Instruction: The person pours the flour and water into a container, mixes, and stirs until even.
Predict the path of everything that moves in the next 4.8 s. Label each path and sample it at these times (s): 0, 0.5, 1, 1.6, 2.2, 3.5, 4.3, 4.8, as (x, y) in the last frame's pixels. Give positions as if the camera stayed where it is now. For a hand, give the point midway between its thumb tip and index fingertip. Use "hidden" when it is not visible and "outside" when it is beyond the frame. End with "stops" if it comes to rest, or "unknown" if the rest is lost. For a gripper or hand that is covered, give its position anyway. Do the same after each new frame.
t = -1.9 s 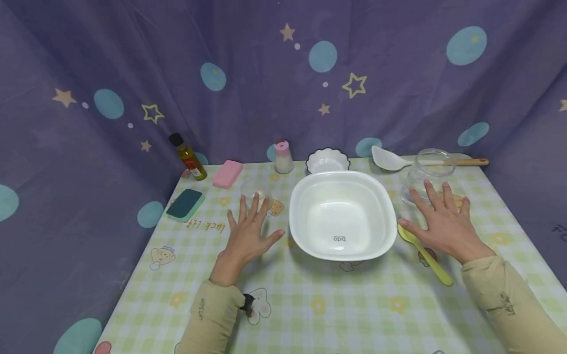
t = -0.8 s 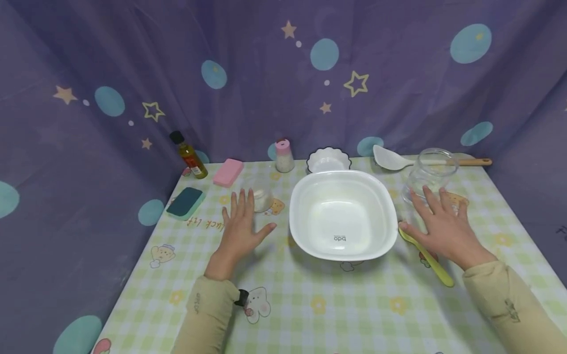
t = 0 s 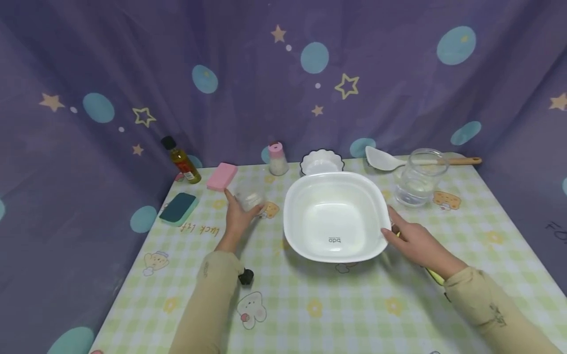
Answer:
small clear plastic flour cup: (249, 196) (248, 193) (248, 194) (266, 189) (293, 191) (321, 198) (325, 197) (325, 201)
left hand: (236, 196) (245, 196) (244, 194) (259, 190) (281, 190) (310, 193) (314, 191) (314, 193)

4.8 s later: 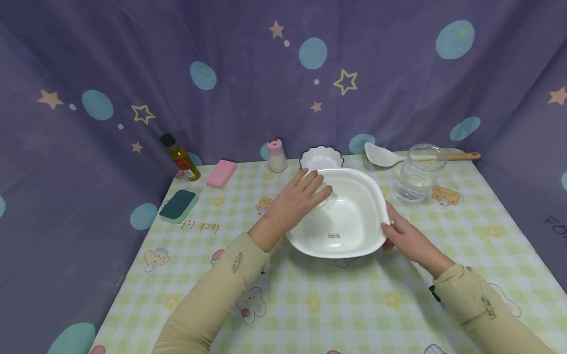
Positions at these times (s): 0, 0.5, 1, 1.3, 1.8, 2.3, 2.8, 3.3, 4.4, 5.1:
small clear plastic flour cup: (323, 197) (325, 200) (325, 203) (326, 206) (326, 208) (327, 206) (327, 199) (329, 207) (291, 179) (250, 176)
left hand: (313, 189) (315, 193) (315, 194) (317, 196) (317, 199) (317, 196) (317, 192) (319, 197) (287, 176) (245, 174)

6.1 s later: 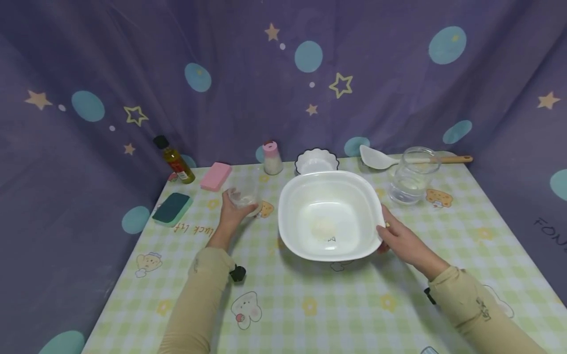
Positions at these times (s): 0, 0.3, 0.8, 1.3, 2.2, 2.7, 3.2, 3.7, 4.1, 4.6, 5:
left hand: (239, 196) (237, 197) (225, 201) (261, 214) (287, 223) stops
right hand: (368, 212) (369, 212) (368, 212) (369, 211) (413, 193) (426, 174) (413, 168) (409, 169) (410, 169) (414, 166) (413, 163)

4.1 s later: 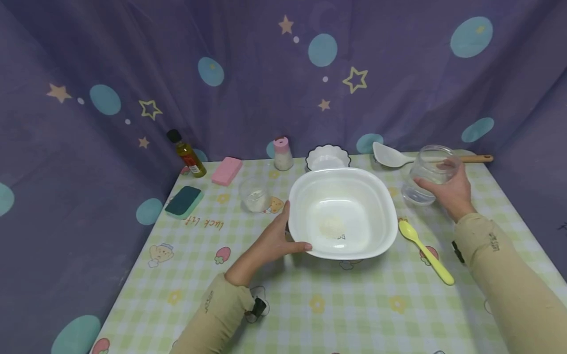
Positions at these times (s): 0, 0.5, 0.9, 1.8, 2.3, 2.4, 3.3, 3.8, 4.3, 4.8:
large clear water jar: (429, 173) (436, 173) (438, 166) (409, 166) (394, 178) (393, 179) (383, 188) (382, 188) (380, 187) (376, 186)
right hand: (426, 167) (430, 164) (430, 161) (403, 170) (392, 180) (391, 182) (385, 189) (384, 189) (382, 188) (380, 186)

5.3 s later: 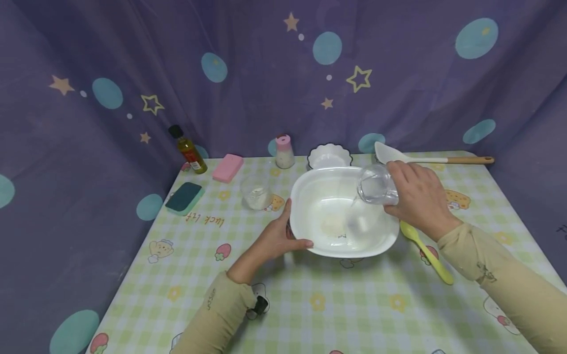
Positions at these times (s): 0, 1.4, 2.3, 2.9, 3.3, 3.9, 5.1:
large clear water jar: (378, 185) (369, 184) (366, 182) (364, 181) (362, 181) (357, 180) (358, 177)
right hand: (382, 185) (373, 184) (369, 182) (367, 179) (366, 179) (361, 179) (364, 175)

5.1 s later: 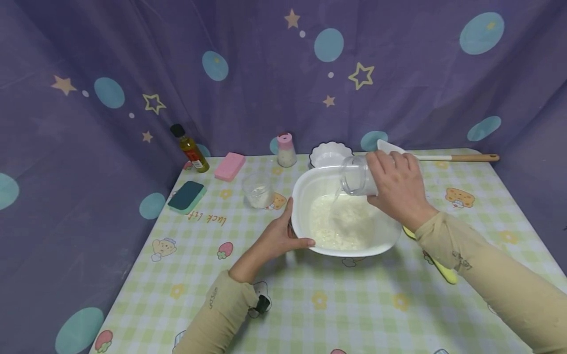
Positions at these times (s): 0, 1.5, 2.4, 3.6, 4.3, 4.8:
large clear water jar: (360, 176) (374, 175) (374, 175) (376, 174) (418, 165) (427, 171)
right hand: (365, 174) (379, 174) (379, 175) (381, 174) (412, 159) (423, 163)

